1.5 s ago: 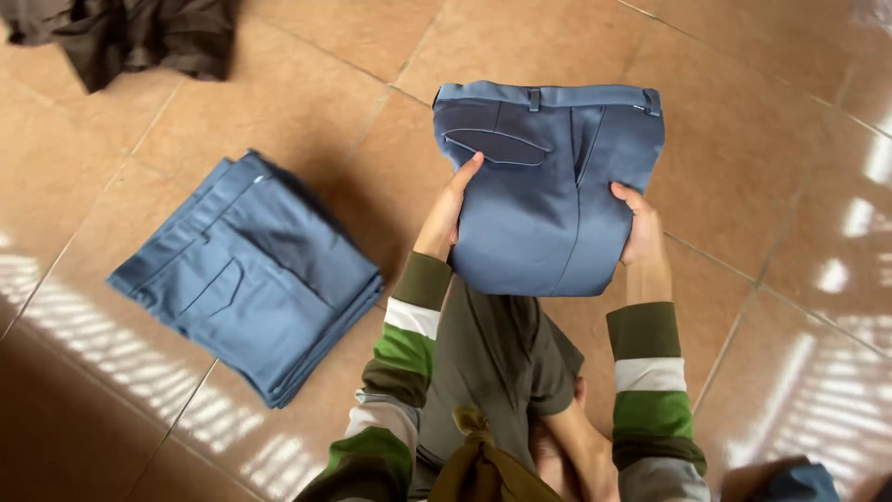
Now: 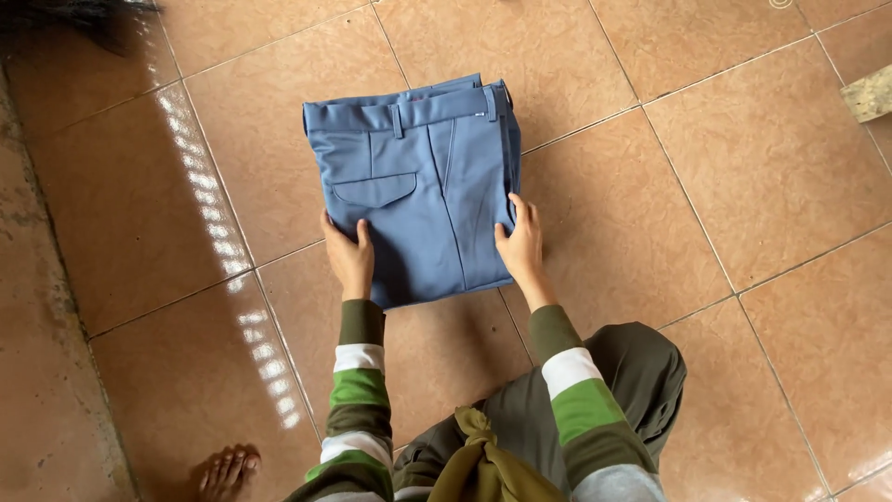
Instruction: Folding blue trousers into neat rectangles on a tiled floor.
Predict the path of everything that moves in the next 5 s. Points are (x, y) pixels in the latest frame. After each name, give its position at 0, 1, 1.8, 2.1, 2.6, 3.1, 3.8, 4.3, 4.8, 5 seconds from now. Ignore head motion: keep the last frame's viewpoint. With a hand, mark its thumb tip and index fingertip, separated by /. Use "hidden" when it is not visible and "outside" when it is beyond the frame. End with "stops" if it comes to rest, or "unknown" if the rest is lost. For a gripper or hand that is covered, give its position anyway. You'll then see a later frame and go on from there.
folded blue trousers: (415, 195) (433, 195) stops
left hand: (363, 222)/(324, 209) (454, 210)/(418, 172) (454, 208)/(425, 178) (429, 209)/(398, 181) (447, 208)/(411, 180) (410, 211)/(371, 196) (753, 266)/(720, 207) outside/(869, 447) outside outside
right hand: (497, 227)/(511, 194) (458, 216)/(476, 178) (460, 225)/(474, 191) (469, 228)/(485, 193) (457, 230)/(470, 196) (504, 229)/(529, 205) (694, 272)/(752, 253) (810, 474)/(866, 501) outside outside

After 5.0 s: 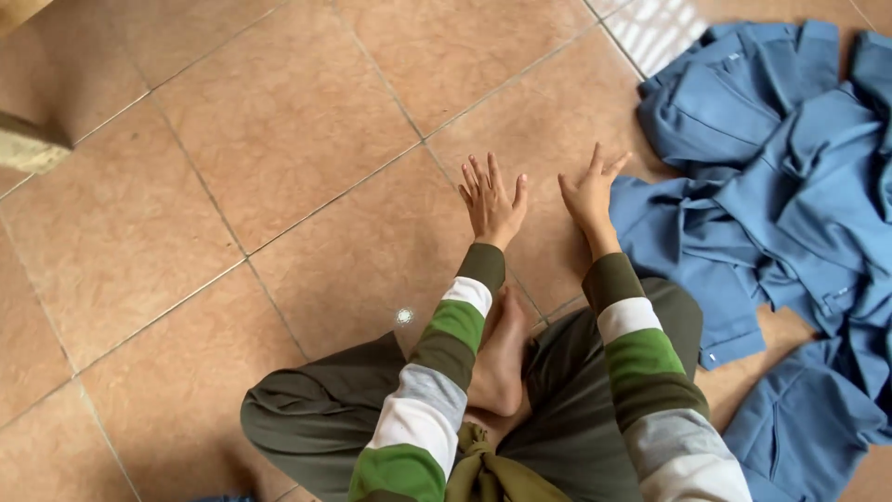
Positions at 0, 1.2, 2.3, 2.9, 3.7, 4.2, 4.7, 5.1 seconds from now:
blue trousers: (683, 262) (668, 243) (634, 202) (534, 173) (379, 198) (324, 215) (339, 216) (306, 228)
left hand: (524, 178)/(490, 153) (528, 227)/(527, 209) (569, 224)/(531, 185) (478, 205)/(459, 177) (320, 252)/(263, 269) (381, 261)/(357, 243) (374, 248)/(362, 244) (401, 258)/(371, 229)
right hand: (563, 176)/(601, 141) (541, 214)/(537, 209) (525, 225)/(527, 208) (500, 250)/(526, 181) (415, 252)/(409, 197) (440, 214)/(461, 171) (452, 231)/(479, 208) (434, 183)/(439, 174)

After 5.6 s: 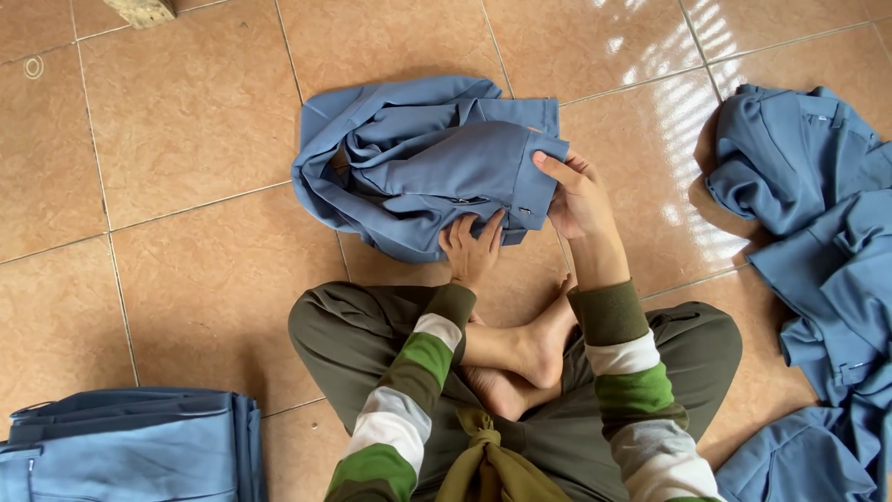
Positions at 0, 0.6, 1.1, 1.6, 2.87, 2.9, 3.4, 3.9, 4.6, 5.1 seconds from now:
blue trousers: (429, 165) (458, 164) (454, 173) (447, 168) (455, 143) (454, 143) (451, 170) (460, 174) (438, 181) (433, 174)
left hand: (500, 223)/(504, 209) (508, 234)/(517, 232) (471, 211)/(478, 206) (483, 163)/(504, 121) (526, 187)/(504, 125) (530, 180)/(497, 122) (473, 222)/(506, 187) (383, 125)/(396, 102) (358, 71)/(374, 80) (339, 56)/(361, 49)
right hand: (534, 156)/(536, 150) (597, 121)/(593, 117) (558, 143)/(555, 125) (523, 165)/(520, 165) (548, 144)/(557, 110) (546, 145)/(547, 115) (505, 233)/(494, 160) (532, 207)/(544, 185) (472, 250)/(465, 196) (451, 280)/(450, 238)

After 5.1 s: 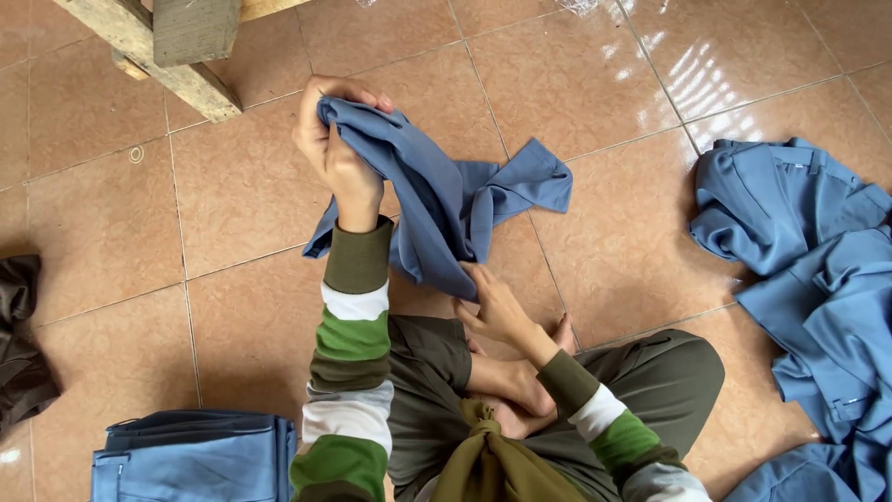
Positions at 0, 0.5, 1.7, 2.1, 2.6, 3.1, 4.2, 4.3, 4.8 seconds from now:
blue trousers: (435, 202) (431, 203) (505, 203) (508, 207) (474, 199) (447, 187) (416, 175) (415, 176) (414, 183)
left hand: (350, 106)/(366, 101) (337, 110)/(355, 102) (431, 258)/(404, 229) (439, 261)/(409, 235) (398, 247)/(362, 223) (375, 243)/(336, 219) (398, 225)/(403, 209) (393, 225)/(400, 209) (393, 222)/(392, 206)
right hand: (457, 302)/(456, 263) (485, 263)/(478, 244) (497, 283)/(497, 265) (536, 268)/(540, 261) (520, 248)/(523, 247) (527, 229)/(531, 224) (519, 221)/(526, 214) (505, 249)/(510, 241) (540, 242)/(531, 227)

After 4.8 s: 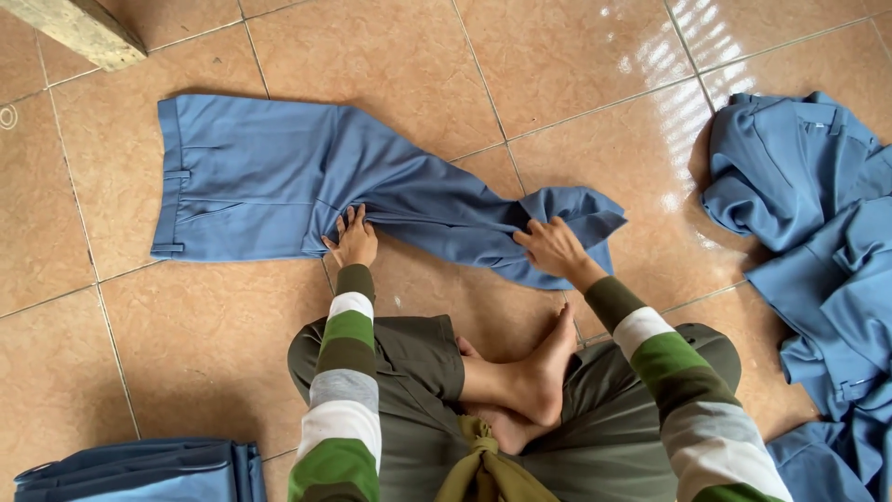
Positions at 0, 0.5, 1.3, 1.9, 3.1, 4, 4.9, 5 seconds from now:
blue trousers: (387, 181) (372, 178) (348, 200) (373, 124) (369, 148) stops
left hand: (365, 226)/(362, 205) (351, 224)/(340, 202) (347, 249)/(310, 222) (317, 181)/(321, 139) (379, 218)/(343, 207) (421, 214)/(390, 190) (421, 242)/(397, 216) (420, 242)/(398, 216)
right hand: (529, 251)/(520, 235) (552, 242)/(541, 224) (580, 232)/(569, 213) (671, 133)/(677, 81) (516, 201)/(529, 173) (550, 183)/(565, 156) (454, 218)/(454, 189) (490, 206)/(493, 178)

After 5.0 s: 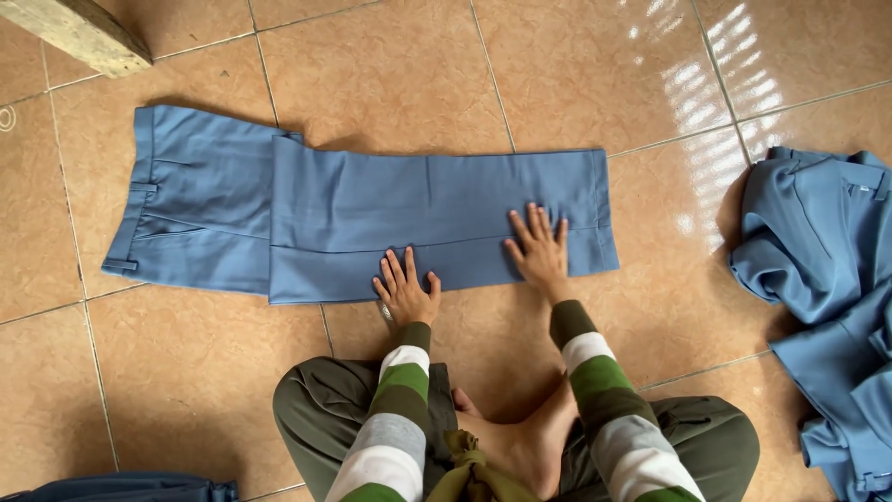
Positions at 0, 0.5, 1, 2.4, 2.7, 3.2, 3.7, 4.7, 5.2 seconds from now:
blue trousers: (362, 220) (360, 223) (345, 220) (390, 208) (377, 205) (380, 206) stops
left hand: (430, 274)/(409, 247) (431, 275)/(410, 248) (430, 275)/(408, 248) (423, 272)/(407, 249) (413, 271)/(393, 247) (411, 270)/(403, 248) (423, 266)/(398, 250) stops
right hand: (506, 242)/(510, 213) (586, 237)/(613, 234) (517, 226)/(535, 213) (468, 228)/(478, 211) (402, 244)/(411, 221) (454, 224)/(473, 199) (534, 232)/(553, 203) (526, 191)/(543, 167) (539, 228)/(556, 230)

